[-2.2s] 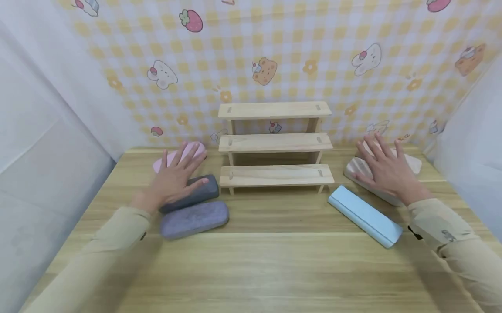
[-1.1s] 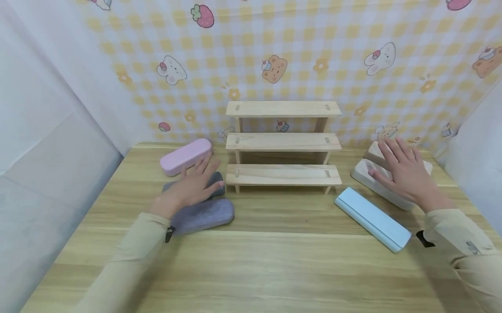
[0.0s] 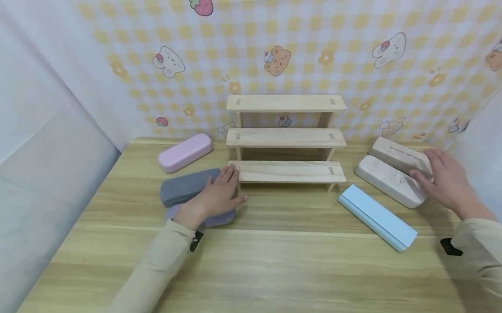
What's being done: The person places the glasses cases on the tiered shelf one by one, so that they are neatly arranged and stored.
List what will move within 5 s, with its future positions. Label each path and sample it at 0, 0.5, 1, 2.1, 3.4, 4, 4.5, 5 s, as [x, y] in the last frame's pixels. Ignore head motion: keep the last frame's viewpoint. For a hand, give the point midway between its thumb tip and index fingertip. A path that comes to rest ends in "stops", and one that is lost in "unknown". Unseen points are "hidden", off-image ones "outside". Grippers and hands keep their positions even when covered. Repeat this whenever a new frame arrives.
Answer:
beige glasses case with lettering: [402, 157] [402, 157] [405, 157] [405, 158] [416, 142] [417, 120] [404, 106] [370, 99]
right hand: [421, 159] [435, 160] [423, 163] [417, 165] [434, 148] [435, 124] [422, 112] [389, 101]

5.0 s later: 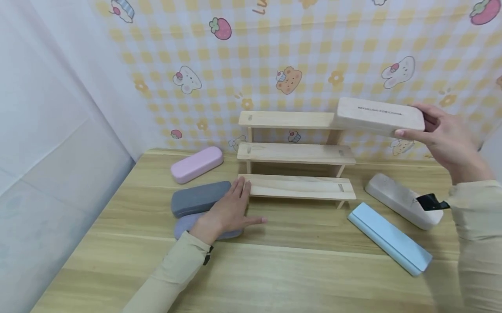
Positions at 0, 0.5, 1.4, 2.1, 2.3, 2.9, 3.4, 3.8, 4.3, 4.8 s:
beige glasses case with lettering: [379, 117] [328, 112] [281, 110] [270, 109] stops
right hand: [399, 119] [347, 111] [296, 105] [285, 105] [284, 106] [284, 109] [282, 107] [283, 108] [297, 104] [371, 128]

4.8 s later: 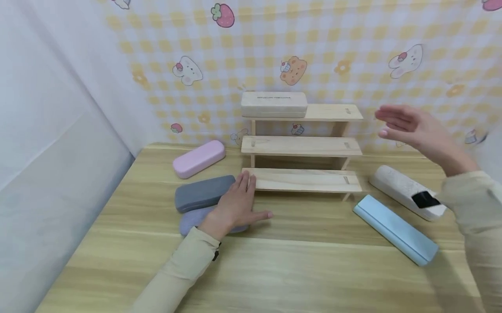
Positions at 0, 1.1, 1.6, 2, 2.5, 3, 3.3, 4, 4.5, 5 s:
white patterned glasses case: [407, 192] [407, 192] [407, 192] [411, 188] [410, 187] [410, 188] [413, 186] [429, 153] [410, 124] [373, 113]
right hand: [379, 121] [446, 183] [431, 189] [422, 191] [419, 191] [420, 192] [422, 190] [435, 158] [416, 127] [379, 114]

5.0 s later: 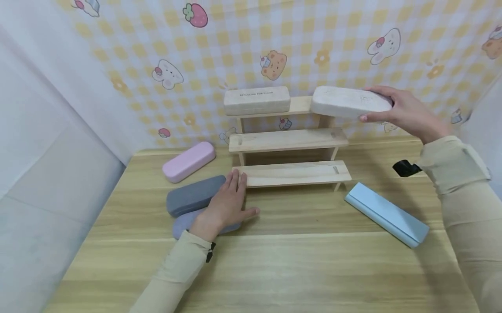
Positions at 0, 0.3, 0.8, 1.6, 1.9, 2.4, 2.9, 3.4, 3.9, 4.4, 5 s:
white patterned glasses case: [351, 103] [340, 103] [336, 100] [329, 98] [325, 97] stops
right hand: [361, 103] [350, 100] [355, 92] [346, 95] [342, 93] [343, 91] [342, 91] [343, 89] [388, 101] [444, 169] [423, 203]

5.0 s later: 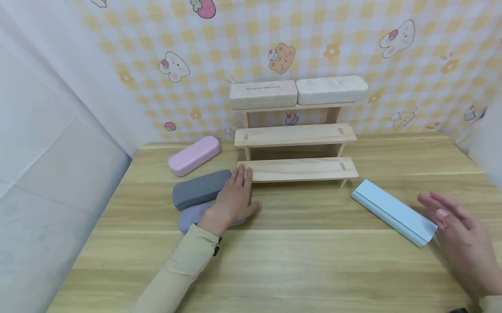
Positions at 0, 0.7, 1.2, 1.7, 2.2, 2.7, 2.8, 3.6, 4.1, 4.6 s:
light blue glasses case: [394, 213] [394, 211] [394, 211] [395, 211] [403, 209] [414, 190] [409, 181] [346, 145] [317, 131] [290, 130]
right hand: [435, 202] [401, 215] [402, 216] [405, 215] [415, 214] [425, 192] [420, 185] [356, 149] [325, 134] [298, 130]

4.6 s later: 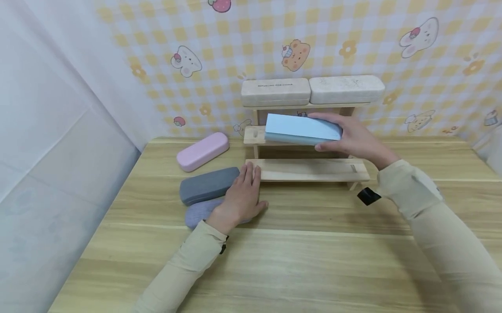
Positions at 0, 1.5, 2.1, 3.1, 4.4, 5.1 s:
light blue glasses case: [303, 130] [276, 130] stops
right hand: [310, 129] [281, 128] [281, 129] [282, 130] [370, 159] [355, 163]

